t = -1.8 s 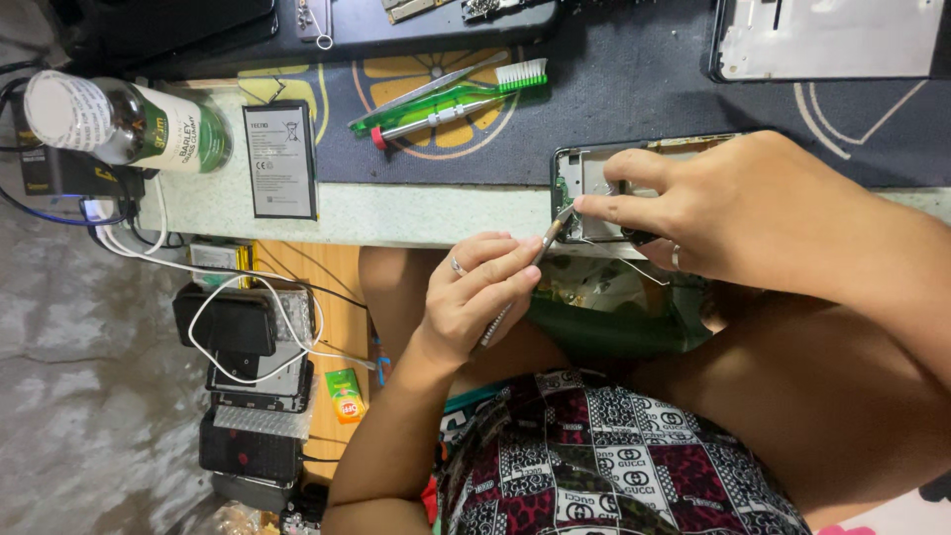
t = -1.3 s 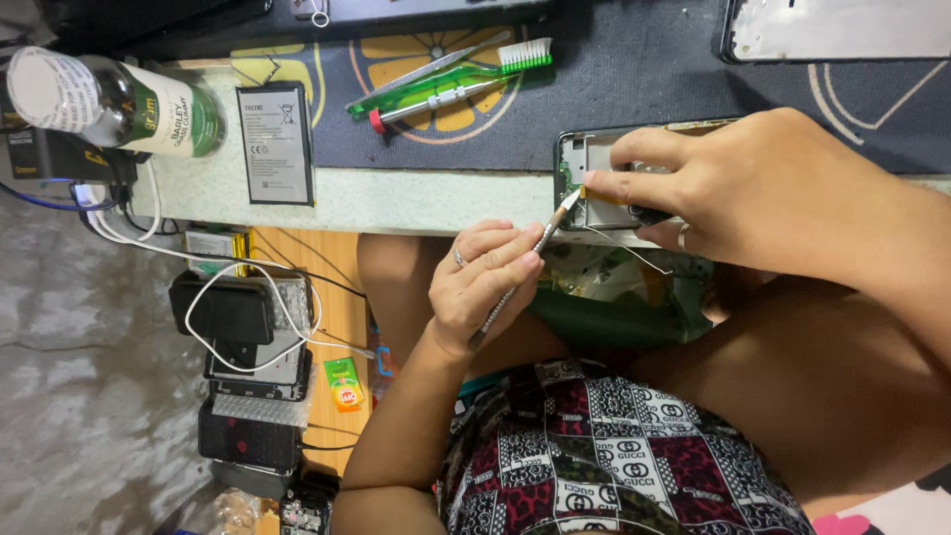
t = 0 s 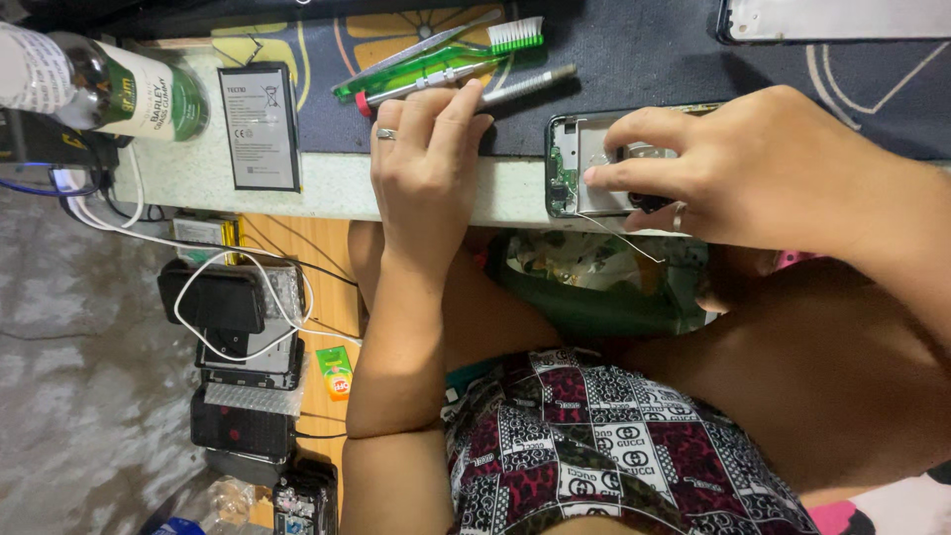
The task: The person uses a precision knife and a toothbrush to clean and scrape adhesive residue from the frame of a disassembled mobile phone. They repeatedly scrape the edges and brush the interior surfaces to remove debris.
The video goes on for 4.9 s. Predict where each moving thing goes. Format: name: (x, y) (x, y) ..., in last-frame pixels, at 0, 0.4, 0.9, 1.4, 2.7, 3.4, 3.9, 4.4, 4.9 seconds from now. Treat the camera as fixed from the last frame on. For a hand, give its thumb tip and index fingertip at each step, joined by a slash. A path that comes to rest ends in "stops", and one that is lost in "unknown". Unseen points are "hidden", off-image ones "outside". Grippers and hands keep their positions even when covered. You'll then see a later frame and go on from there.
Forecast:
green toothbrush: (443, 61) (443, 61) (443, 61) (464, 52) (510, 148) (513, 150) (513, 157) (487, 128) (444, 77)
disassembled phone frame with orange flex cable: (663, 160) (656, 144) (661, 135) (672, 135) (663, 138) (663, 138) (666, 143) (663, 142) (671, 139)
black plastic speaker cover: (645, 175) (645, 167) (634, 149) hidden hidden hidden hidden hidden hidden
left hand: (484, 117)/(474, 83) (462, 108)/(467, 88) (453, 110)/(448, 90) (438, 49)/(450, 35) (503, 142)/(494, 155) (499, 146)/(495, 160) (513, 153)/(509, 150) (489, 132)/(489, 121) (457, 70)/(457, 43)
right hand: (647, 218)/(599, 178) (638, 197)/(591, 153) (619, 196)/(582, 141) (625, 200)/(604, 140) (630, 198)/(610, 148) (626, 200)/(609, 152) (627, 204)/(609, 151) (624, 210)/(600, 155) (629, 203)/(608, 146)

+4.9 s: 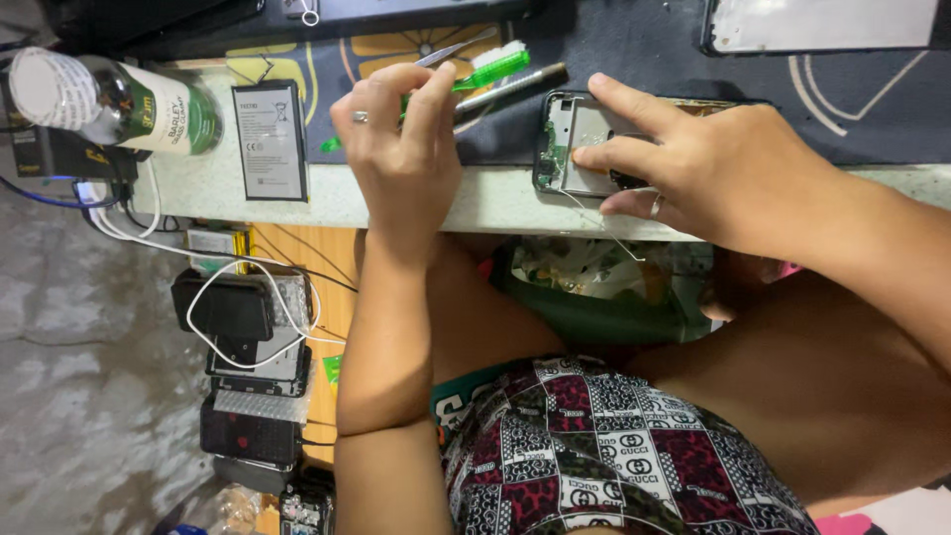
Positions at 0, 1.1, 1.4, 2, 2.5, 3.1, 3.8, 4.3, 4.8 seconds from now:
green toothbrush: (438, 97) (450, 83) (445, 72) stops
left hand: (450, 90)/(448, 65) (424, 105)/(441, 49) (483, 158)/(505, 143) (523, 175)/(535, 158) (527, 176)/(541, 162) (526, 179)/(560, 142) (531, 170)/(568, 136) (552, 166)/(564, 134) (536, 173)/(565, 137)

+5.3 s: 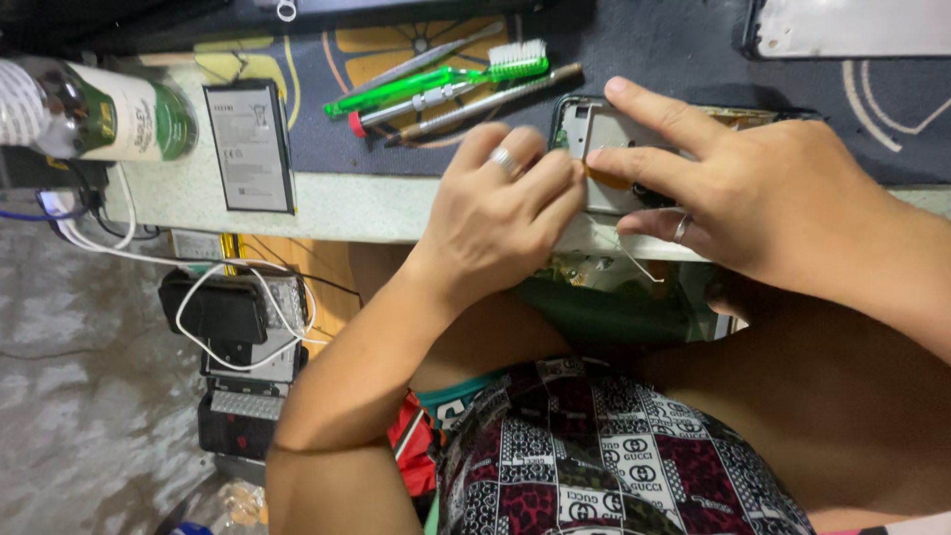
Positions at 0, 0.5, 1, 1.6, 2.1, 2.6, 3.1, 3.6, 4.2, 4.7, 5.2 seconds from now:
black plastic speaker cover: hidden hidden hidden hidden (660, 175) (588, 229) (569, 214) (565, 268) (537, 218) (567, 204) (598, 196)
left hand: (559, 199)/(579, 169) (551, 177)/(564, 174) (515, 167)/(532, 168) (519, 165)/(534, 169) (511, 157)/(534, 154) (584, 232)/(588, 207) (566, 223)/(563, 190) (551, 271)/(558, 239) (514, 202)/(504, 187) (550, 198)/(548, 189) (592, 187)/(577, 171)
right hand: (636, 234)/(608, 163) (633, 227)/(597, 158) (633, 229)/(579, 165) (645, 221)/(594, 174) (637, 215)/(588, 149) (550, 311)/(558, 140) (602, 240)/(587, 202) (591, 314)/(580, 293) (672, 105)/(676, 95) (688, 109)/(687, 100) (695, 99)/(686, 80)

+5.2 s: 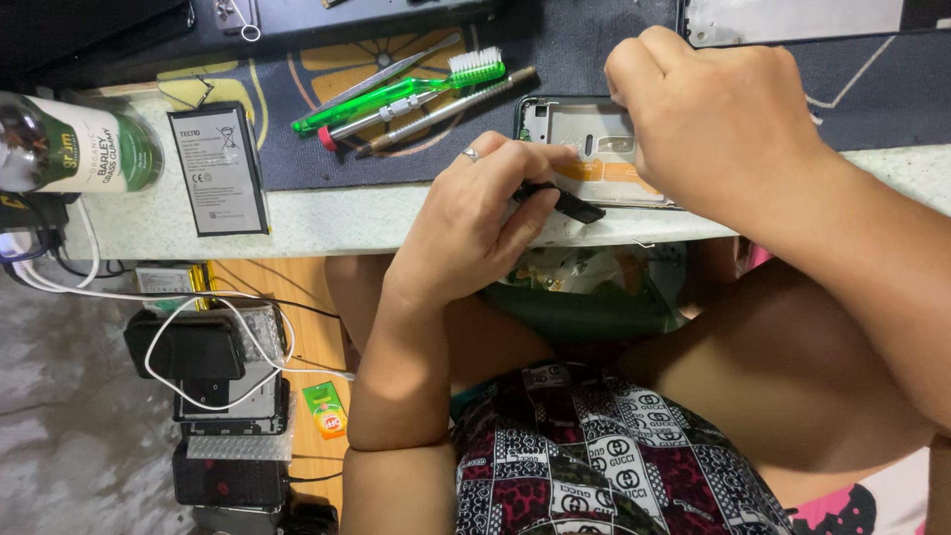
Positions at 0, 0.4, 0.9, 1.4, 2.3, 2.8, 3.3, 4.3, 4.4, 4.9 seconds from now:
black plastic speaker cover: (562, 201) (568, 200) (572, 202) (570, 203) (446, 126) (411, 146) (466, 147) (489, 129) (491, 114) (502, 157)
left hand: (555, 193)/(539, 178) (557, 194)/(543, 179) (559, 197)/(546, 181) (554, 195)/(541, 183) (399, 130)/(388, 126) (382, 127)/(361, 97) (449, 133)/(423, 115) (464, 130)/(439, 113) (467, 131)/(437, 132) (483, 191)/(479, 162)
right hand: (645, 104)/(634, 87) (664, 85)/(636, 72) (639, 105)/(626, 104) (673, 60)/(657, 66) (630, 242)/(603, 198) (639, 214)/(620, 138) (639, 212)/(619, 133) (622, 205)/(612, 127) (605, 201)/(593, 137) (582, 219)/(558, 141)

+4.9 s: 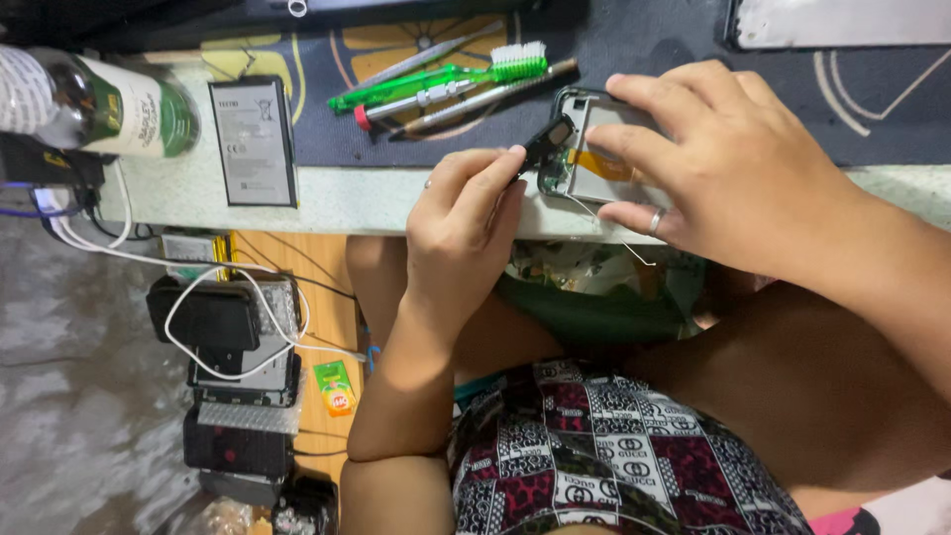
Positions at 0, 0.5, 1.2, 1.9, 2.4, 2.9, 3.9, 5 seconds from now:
disassembled phone frame with orange flex cable: (660, 156) (657, 163) (651, 160) (653, 162) (655, 160) (652, 158) (650, 162) (645, 176)
black plastic speaker cover: (541, 147) (558, 141) (559, 140) (563, 140) (565, 134) (559, 133) (560, 134) (554, 149)
left hand: (518, 180)/(518, 150) (557, 184)/(544, 166) (571, 184)/(553, 168) (562, 193)/(558, 169) (555, 189)/(553, 164) (539, 216)/(554, 168) (539, 205)/(557, 180) (405, 91)/(412, 74)
right hand: (614, 214)/(598, 134) (610, 213)/(603, 132) (612, 218)/(595, 114) (611, 217)/(593, 114) (613, 214)/(594, 118) (606, 210)/(580, 128) (610, 208)/(572, 151) (651, 245)/(626, 169)

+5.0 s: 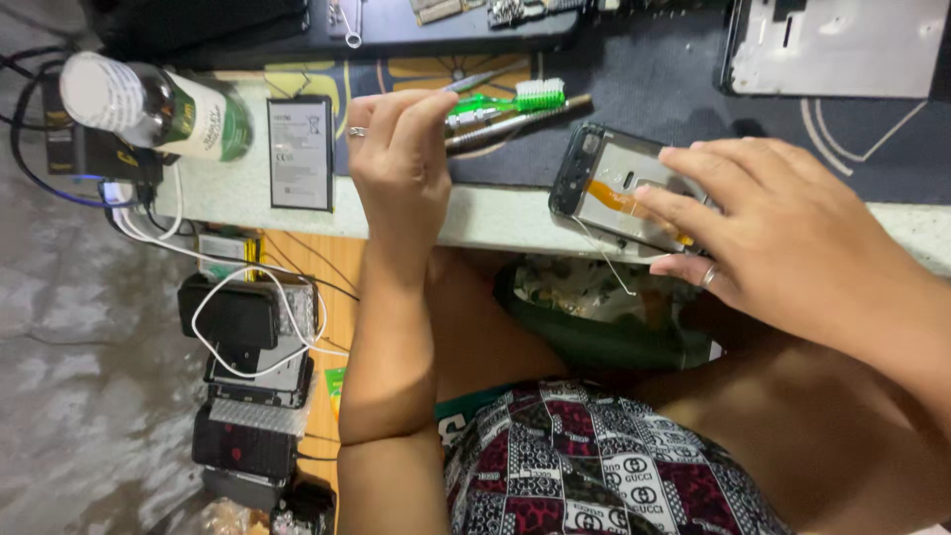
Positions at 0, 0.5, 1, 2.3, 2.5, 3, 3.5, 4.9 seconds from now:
metal precision knife: (508, 125) (508, 125) (508, 125) (489, 112) (469, 108) (464, 104) (428, 131) (536, 269)
green toothbrush: (475, 107) (476, 92) (475, 89) (474, 92) (464, 86) stops
black plastic speaker cover: (575, 171) (574, 167) (574, 184) (555, 228) (569, 229) (562, 212) stops
left hand: (440, 109)/(449, 94) (463, 121)/(463, 107) (368, 87)/(367, 71) (471, 116)/(474, 103) (463, 122)/(474, 95) (483, 115)/(486, 87) (411, 135)/(418, 135) (552, 220)/(545, 192)
right hand: (664, 267)/(644, 193) (645, 264)/(615, 176) (577, 247)/(552, 145) (570, 271)/(540, 189) (586, 270)/(547, 191) (561, 172)/(542, 151) (585, 166)/(572, 156) (539, 160)/(538, 154)

